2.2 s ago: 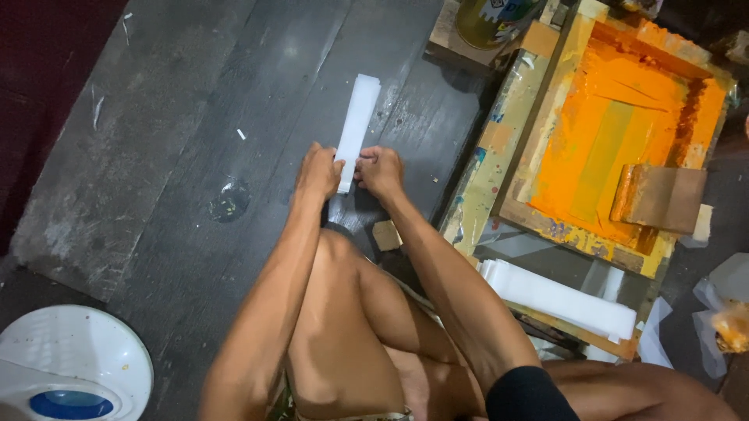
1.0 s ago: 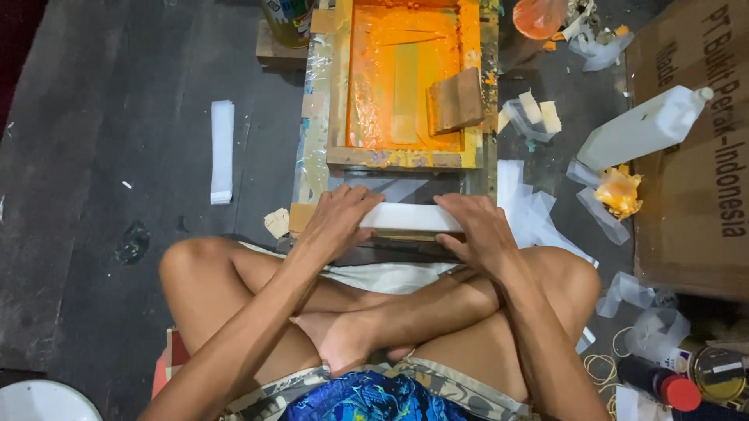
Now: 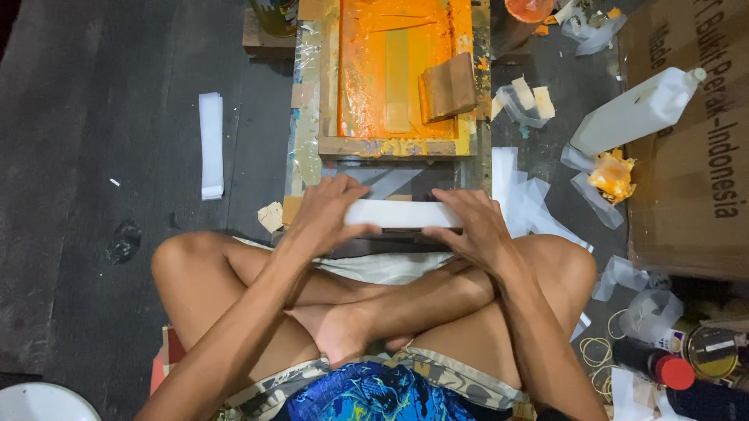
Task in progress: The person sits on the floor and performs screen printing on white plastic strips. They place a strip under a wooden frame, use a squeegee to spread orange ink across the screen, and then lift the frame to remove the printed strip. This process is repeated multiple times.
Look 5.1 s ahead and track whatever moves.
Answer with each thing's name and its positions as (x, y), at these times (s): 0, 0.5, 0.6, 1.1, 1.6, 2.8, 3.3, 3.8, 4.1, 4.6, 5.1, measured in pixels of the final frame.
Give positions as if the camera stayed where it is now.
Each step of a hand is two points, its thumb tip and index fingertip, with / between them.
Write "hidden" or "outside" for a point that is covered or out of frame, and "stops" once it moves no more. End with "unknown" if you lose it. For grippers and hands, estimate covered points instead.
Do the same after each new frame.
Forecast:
translucent white plastic strip: hidden (400, 213) (399, 211) (415, 200) (440, 165) (432, 199) (435, 166) (523, 195) (531, 203) (525, 199) (514, 198)
left hand: (370, 231)/(368, 195) (361, 204)/(357, 201) (357, 202)/(356, 206) (368, 187)/(372, 191) (380, 197)/(384, 195) (373, 177)/(425, 191) (412, 208)/(420, 208) (473, 186)/(473, 215) (502, 193)/(504, 199) (495, 195)/(493, 184) (469, 191)/(469, 167)
right hand: (429, 232)/(433, 192) (432, 218)/(429, 198) (432, 217)/(428, 198) (439, 206)/(452, 168) (463, 144)/(451, 137) (502, 130)/(474, 106) (438, 149)/(429, 146) (526, 190)/(520, 185) (535, 198)/(528, 187) (534, 194)/(523, 180) (523, 193)/(510, 179)

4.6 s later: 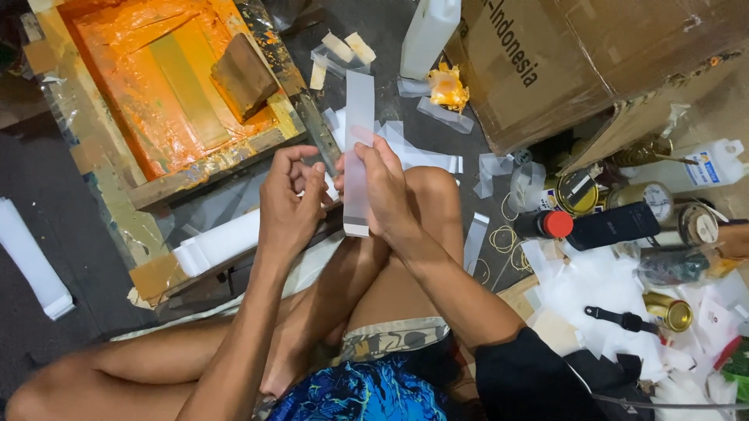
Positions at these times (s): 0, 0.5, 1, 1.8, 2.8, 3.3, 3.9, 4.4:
wooden screen frame with orange ink: (176, 84) (176, 84) (176, 84) (176, 82) outside outside outside outside
translucent white plastic strip: (358, 152) (350, 155) (343, 159) (263, 194) (195, 118) (190, 117) (185, 112) (184, 112)
left hand: (318, 165)/(316, 155) (297, 172)/(286, 149) (234, 162)/(209, 140) (156, 201)/(127, 192) outside outside stops
right hand: (360, 145)/(350, 135) (351, 148)/(340, 140) (347, 150)/(335, 142) (265, 196)/(254, 188) (245, 176)/(229, 162) (248, 179)/(224, 155) (248, 178)/(219, 149) (245, 175)/(219, 150)

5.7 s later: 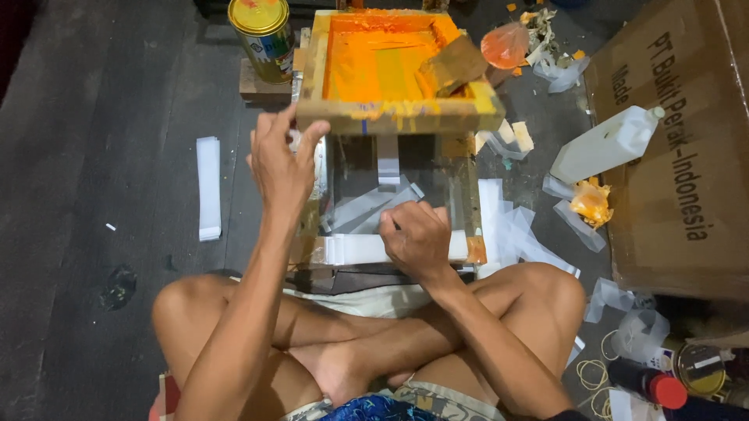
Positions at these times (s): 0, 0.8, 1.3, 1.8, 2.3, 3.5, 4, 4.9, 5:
wooden screen frame with orange ink: (390, 68) (389, 104) (386, 98) stops
wooden squeegee: (453, 64) (453, 64) (407, 101) (388, 48) (395, 138) (383, 124) (390, 117) (382, 145) (382, 147)
left hand: (324, 120)/(301, 105) (345, 198)/(321, 176) (339, 116)/(318, 118) stops
right hand: (385, 216)/(390, 229) (439, 164)/(436, 163) (406, 148)/(420, 130) (403, 83)/(393, 77) (411, 169)/(403, 158) (406, 156)/(395, 149) (411, 156)/(403, 142) (412, 172)/(399, 160) (408, 172)/(395, 161)

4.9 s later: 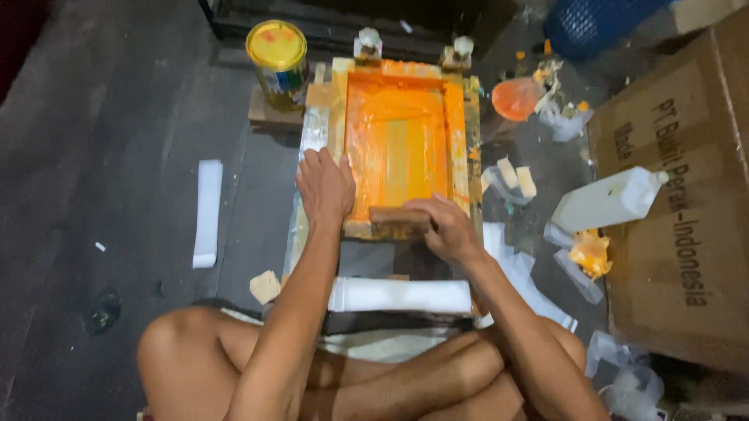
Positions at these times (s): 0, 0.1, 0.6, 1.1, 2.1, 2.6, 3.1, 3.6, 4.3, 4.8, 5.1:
wooden squeegee: (400, 216) (400, 217) (397, 123) (402, 221) (397, 188) (407, 160) (399, 150) (401, 217) (397, 156) (401, 214) (398, 129)
right hand: (418, 220)/(406, 208) (414, 219)/(403, 209) (409, 128)/(402, 116) (414, 223)/(409, 215) (413, 192)/(399, 183) (428, 166)/(413, 154) (419, 154)/(410, 148) (422, 214)/(406, 211) (416, 160)/(403, 154) (419, 213)/(406, 207) (415, 138)/(405, 127)

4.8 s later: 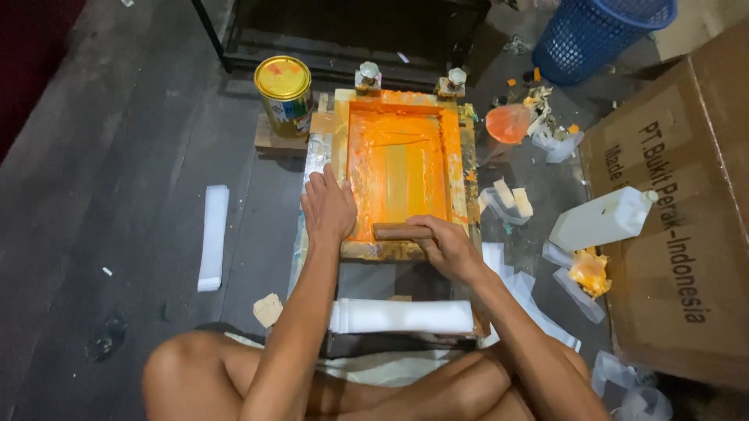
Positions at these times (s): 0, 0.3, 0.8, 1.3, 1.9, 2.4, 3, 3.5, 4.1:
wooden screen frame with orange ink: (399, 173) (399, 173) (399, 173) (399, 173) (399, 173) (399, 173) (399, 173) (400, 169) (410, 134)
wooden squeegee: (404, 233) (400, 153) (400, 217) (402, 198) (399, 204) (414, 226) (455, 212) stops
left hand: (348, 183)/(329, 169) (349, 182)/(330, 169) (349, 183)/(329, 169) (348, 183)/(330, 170) (347, 183)/(328, 169) (347, 182)/(328, 167) (346, 193)/(329, 184) (353, 248)/(328, 208) (352, 168)/(321, 148)
right hand: (421, 232)/(409, 226) (416, 161)/(406, 151) (417, 216)/(403, 210) (421, 202)/(408, 192) (416, 207)/(404, 200) (410, 235)/(413, 224) (455, 222)/(475, 213) (523, 234)/(498, 225) (398, 260)/(398, 249)

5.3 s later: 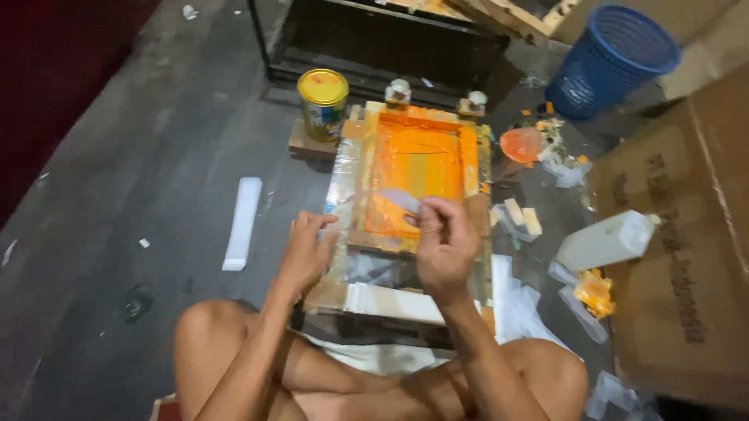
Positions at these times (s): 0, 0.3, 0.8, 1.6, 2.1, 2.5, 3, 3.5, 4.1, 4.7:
wooden screen frame with orange ink: (417, 179) (417, 179) (417, 179) (417, 179) (417, 179) (417, 179) (417, 179) (417, 179) (417, 179) (425, 155)
translucent white plastic strip: (404, 201) (261, 217) (244, 228) (251, 220) (244, 221) stops
translucent white plastic strip: hidden hidden hidden hidden hidden (406, 301) (411, 299) (448, 250) (447, 274) (437, 277)
left hand: (336, 232)/(335, 220) (257, 213)/(264, 215) (237, 233)/(243, 232) (241, 238)/(240, 236) (312, 229)/(316, 221) (393, 300)/(395, 288) (399, 287)/(397, 287) (413, 278)/(413, 276) (372, 252)/(359, 231) (372, 208)/(349, 188)
right hand: (428, 207)/(426, 200) (268, 244)/(266, 242) (251, 234)/(254, 234) (255, 241)/(256, 236) (343, 239)/(339, 227) (430, 285)/(428, 277) (425, 299)/(424, 288) (449, 255)/(445, 251) (450, 252)/(455, 238) (435, 253)/(432, 246)

